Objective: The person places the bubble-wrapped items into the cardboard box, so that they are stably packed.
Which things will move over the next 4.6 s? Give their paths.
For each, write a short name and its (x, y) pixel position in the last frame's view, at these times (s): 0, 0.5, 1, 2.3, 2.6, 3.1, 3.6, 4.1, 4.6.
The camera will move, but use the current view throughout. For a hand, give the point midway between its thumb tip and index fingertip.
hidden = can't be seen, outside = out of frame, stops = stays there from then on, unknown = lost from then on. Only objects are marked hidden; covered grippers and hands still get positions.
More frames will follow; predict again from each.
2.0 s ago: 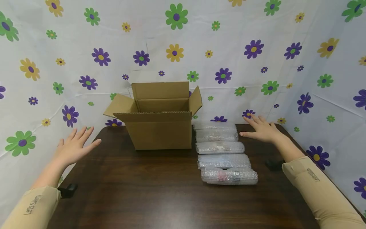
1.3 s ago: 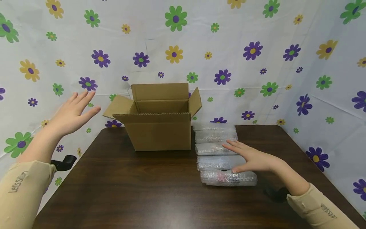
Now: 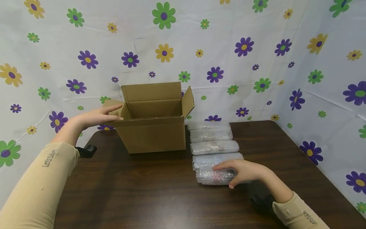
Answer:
bubble-wrapped item with pink pattern: (224, 177) (224, 177) (224, 177) (223, 175) (223, 173) (219, 164) (215, 154) (202, 145) (181, 130)
left hand: (120, 111) (122, 120) (120, 121) stops
right hand: (221, 180) (221, 180) (221, 179) (221, 178) (221, 175) (218, 166) (213, 155) (199, 142) (179, 128)

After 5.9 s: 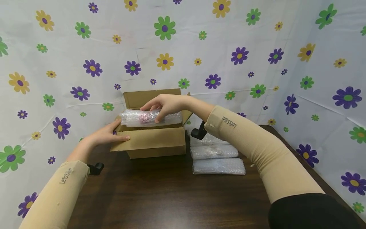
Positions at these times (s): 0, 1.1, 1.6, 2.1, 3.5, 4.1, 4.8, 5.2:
right hand: (147, 117) (142, 116) (145, 120) (148, 122) (149, 120) (157, 122) (196, 151) (208, 157)

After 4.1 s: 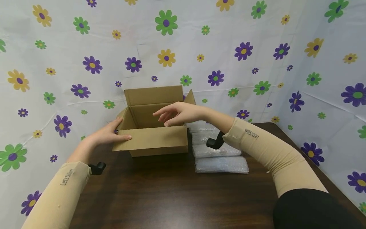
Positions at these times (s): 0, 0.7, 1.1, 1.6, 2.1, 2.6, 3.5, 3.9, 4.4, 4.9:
right hand: (158, 121) (198, 150) (211, 156) (218, 159) (219, 162) (216, 166) (216, 171) (217, 171) (219, 171) (217, 166)

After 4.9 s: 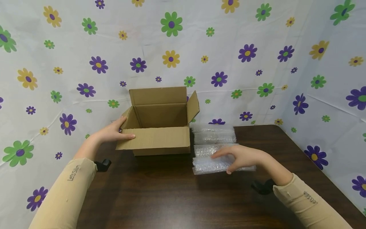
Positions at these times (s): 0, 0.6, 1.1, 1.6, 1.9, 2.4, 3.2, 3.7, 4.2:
bubble-wrapped pale blue item: (224, 164) (221, 160) (219, 156) (216, 149) (209, 142) (190, 127) (166, 110) (164, 104) (159, 105)
right hand: (219, 167) (217, 162) (215, 159) (212, 151) (205, 143) (187, 128) (161, 111) (158, 104) (153, 105)

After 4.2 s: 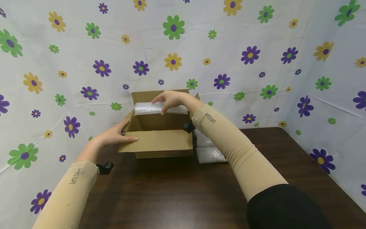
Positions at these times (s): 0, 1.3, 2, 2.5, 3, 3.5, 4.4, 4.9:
right hand: (155, 108) (155, 113) (156, 114) (157, 113) (157, 115) (167, 119) (212, 146) (219, 151)

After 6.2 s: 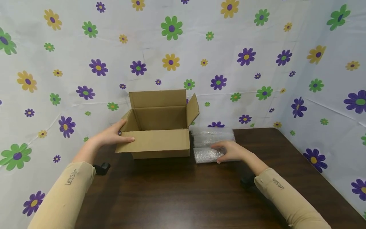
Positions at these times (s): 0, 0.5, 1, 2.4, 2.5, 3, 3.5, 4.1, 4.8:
bubble-wrapped item with brownish pattern: (218, 155) (218, 154) (218, 153) (221, 144) (221, 142) (218, 134) (205, 114) (178, 105) (167, 101)
right hand: (213, 155) (214, 155) (214, 155) (220, 145) (220, 143) (217, 133) (204, 115) (177, 104) (161, 100)

